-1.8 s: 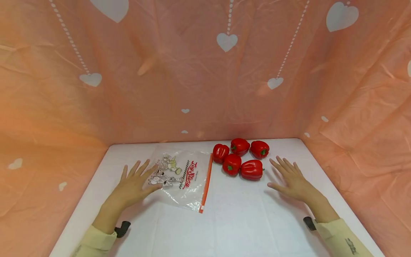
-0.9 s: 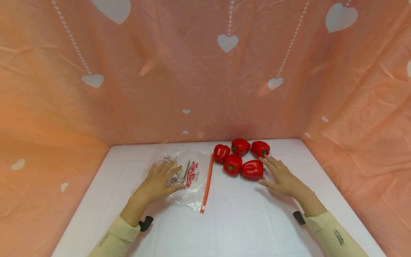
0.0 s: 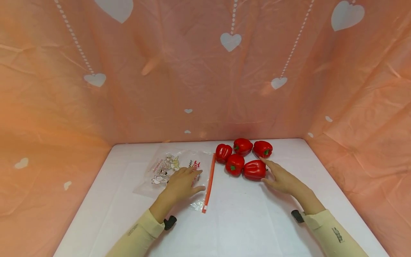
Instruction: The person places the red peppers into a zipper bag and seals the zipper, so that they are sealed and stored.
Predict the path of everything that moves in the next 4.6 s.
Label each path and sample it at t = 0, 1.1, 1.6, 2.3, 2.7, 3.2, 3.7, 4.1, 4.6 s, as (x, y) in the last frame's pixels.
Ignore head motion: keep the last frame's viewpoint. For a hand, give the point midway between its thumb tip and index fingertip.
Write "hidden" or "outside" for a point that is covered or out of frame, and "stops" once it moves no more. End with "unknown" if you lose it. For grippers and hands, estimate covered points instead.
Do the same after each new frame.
clear printed zipper bag: (180, 176) (180, 176) (179, 177) (176, 176) (173, 176) (172, 174) stops
red bell pepper: (255, 170) (253, 176) (250, 179) (240, 183) (233, 184) (225, 180) (221, 175) (217, 171) (213, 169)
left hand: (201, 180) (208, 183) (205, 184) (199, 182) (195, 180) (192, 177) stops
right hand: (259, 171) (258, 177) (255, 180) (244, 184) (238, 185) (231, 182) (226, 177) (222, 173) (218, 170)

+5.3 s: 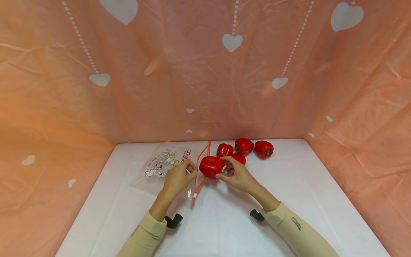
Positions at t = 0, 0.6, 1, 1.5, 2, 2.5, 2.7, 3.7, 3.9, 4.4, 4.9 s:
red bell pepper: (211, 167) (209, 167) (206, 167) (204, 168) (198, 170) stops
right hand: (216, 168) (213, 168) (210, 167) (207, 167) (208, 165) (217, 167) (223, 166) (240, 161) stops

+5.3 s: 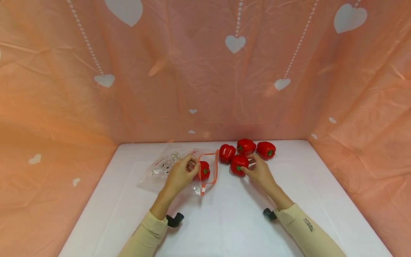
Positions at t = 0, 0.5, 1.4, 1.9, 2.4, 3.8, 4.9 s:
red bell pepper: (240, 165) (241, 166) (241, 166) (235, 167) (229, 170) (214, 176) (206, 175)
right hand: (242, 164) (244, 164) (245, 164) (239, 166) (234, 169) (219, 173) (210, 173)

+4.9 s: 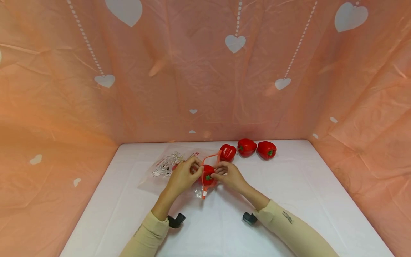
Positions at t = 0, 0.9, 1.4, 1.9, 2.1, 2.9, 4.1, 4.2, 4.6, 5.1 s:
right hand: (210, 173) (206, 175) (216, 171) (225, 163) (228, 160) (228, 153) (225, 153) (226, 153) (229, 155) (232, 160)

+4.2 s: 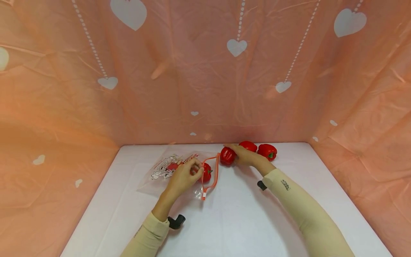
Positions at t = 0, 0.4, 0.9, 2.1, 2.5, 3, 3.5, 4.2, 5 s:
red bell pepper: (228, 156) (229, 158) (231, 163) (231, 177) (225, 176) (219, 179) (217, 177) (211, 174) (207, 174)
right hand: (226, 155) (230, 157) (233, 162) (233, 177) (228, 178) (222, 179) (219, 178) (213, 175) (210, 173)

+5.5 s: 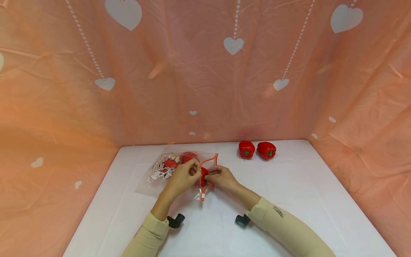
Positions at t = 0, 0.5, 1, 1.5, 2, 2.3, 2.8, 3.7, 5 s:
right hand: (204, 175) (202, 177) (212, 172) (229, 160) (240, 152) (245, 149) stops

